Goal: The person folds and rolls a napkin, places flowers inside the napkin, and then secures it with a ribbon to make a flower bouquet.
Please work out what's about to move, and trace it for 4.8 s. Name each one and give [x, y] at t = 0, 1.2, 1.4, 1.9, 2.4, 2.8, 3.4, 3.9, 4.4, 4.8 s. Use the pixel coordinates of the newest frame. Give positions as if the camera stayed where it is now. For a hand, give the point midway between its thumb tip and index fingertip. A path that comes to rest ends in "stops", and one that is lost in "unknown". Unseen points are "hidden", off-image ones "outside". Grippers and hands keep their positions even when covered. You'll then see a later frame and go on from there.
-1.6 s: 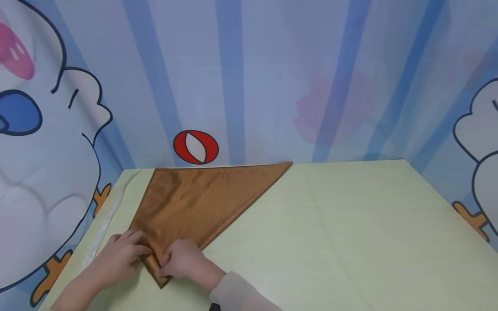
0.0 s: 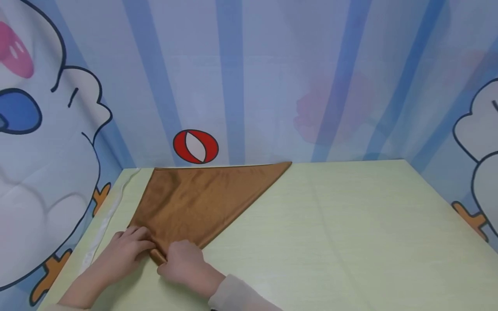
brown satin napkin: [191, 204] [194, 202] [195, 202] [195, 201] [196, 200] [197, 200] [199, 199] [201, 198] stops
left hand: [159, 243] [166, 238] [167, 238] [170, 233] [172, 232] [169, 234] [177, 228] [179, 224] [180, 227] [186, 223]
right hand: [174, 258] [180, 255] [180, 253] [184, 251] [184, 248] [179, 251] [189, 242] [193, 238] [194, 240] [199, 235]

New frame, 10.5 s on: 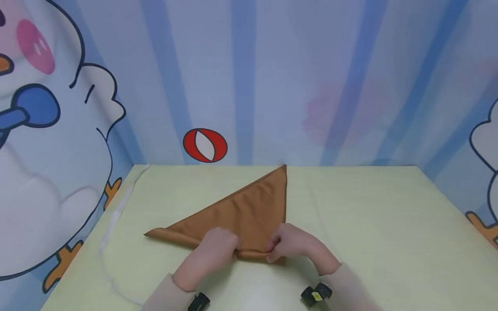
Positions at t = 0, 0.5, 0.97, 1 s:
left hand: [233, 247] [226, 244] stops

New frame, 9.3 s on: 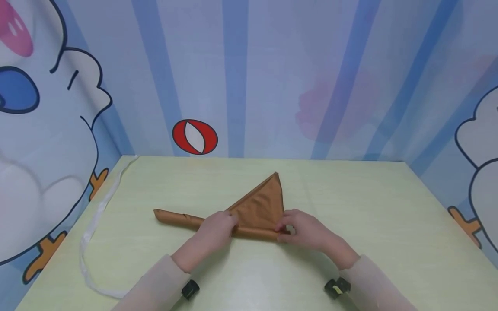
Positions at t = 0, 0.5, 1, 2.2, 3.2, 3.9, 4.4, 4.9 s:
brown satin napkin: [247, 219] [247, 217] [247, 221] [247, 227] [248, 225] [246, 224] [247, 224] [245, 231]
left hand: [233, 224] [233, 226] [234, 227] [236, 227] [237, 225] [237, 227] [239, 228] [237, 234]

